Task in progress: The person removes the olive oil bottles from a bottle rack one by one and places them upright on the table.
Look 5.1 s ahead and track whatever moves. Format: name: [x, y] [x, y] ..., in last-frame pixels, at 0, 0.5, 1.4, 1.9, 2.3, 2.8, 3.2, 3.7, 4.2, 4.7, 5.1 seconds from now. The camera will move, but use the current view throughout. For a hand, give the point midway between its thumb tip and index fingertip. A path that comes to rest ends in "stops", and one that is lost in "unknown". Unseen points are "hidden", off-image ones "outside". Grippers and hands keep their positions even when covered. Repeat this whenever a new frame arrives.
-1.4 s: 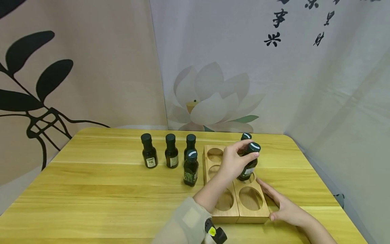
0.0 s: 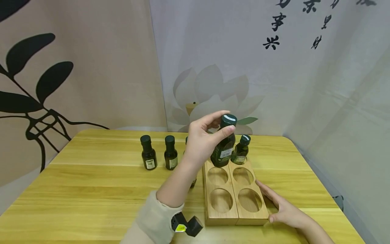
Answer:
dark green olive oil bottle: [224, 143] [197, 138] [172, 146] [171, 159] [169, 167] [170, 171] stops
left hand: [229, 121] [199, 114] [169, 123] [167, 141] [167, 149] [166, 155] [167, 146] [188, 139] [223, 143] [238, 137] [242, 137]

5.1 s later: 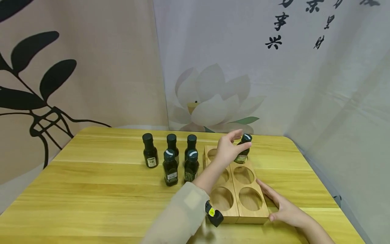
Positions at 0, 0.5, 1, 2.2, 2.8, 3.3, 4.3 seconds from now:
dark green olive oil bottle: [243, 150] [244, 150] [244, 150] [245, 143] [233, 138] [220, 135] [168, 128]
left hand: [244, 136] [246, 137] [247, 138] [249, 126] [237, 119] [223, 114] [166, 104]

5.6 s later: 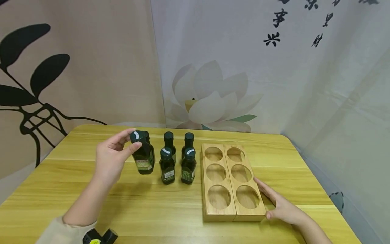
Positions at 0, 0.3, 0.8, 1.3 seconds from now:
dark green olive oil bottle: [143, 155] [144, 161] [145, 166] hidden
left hand: [137, 136] [139, 144] [140, 150] unknown

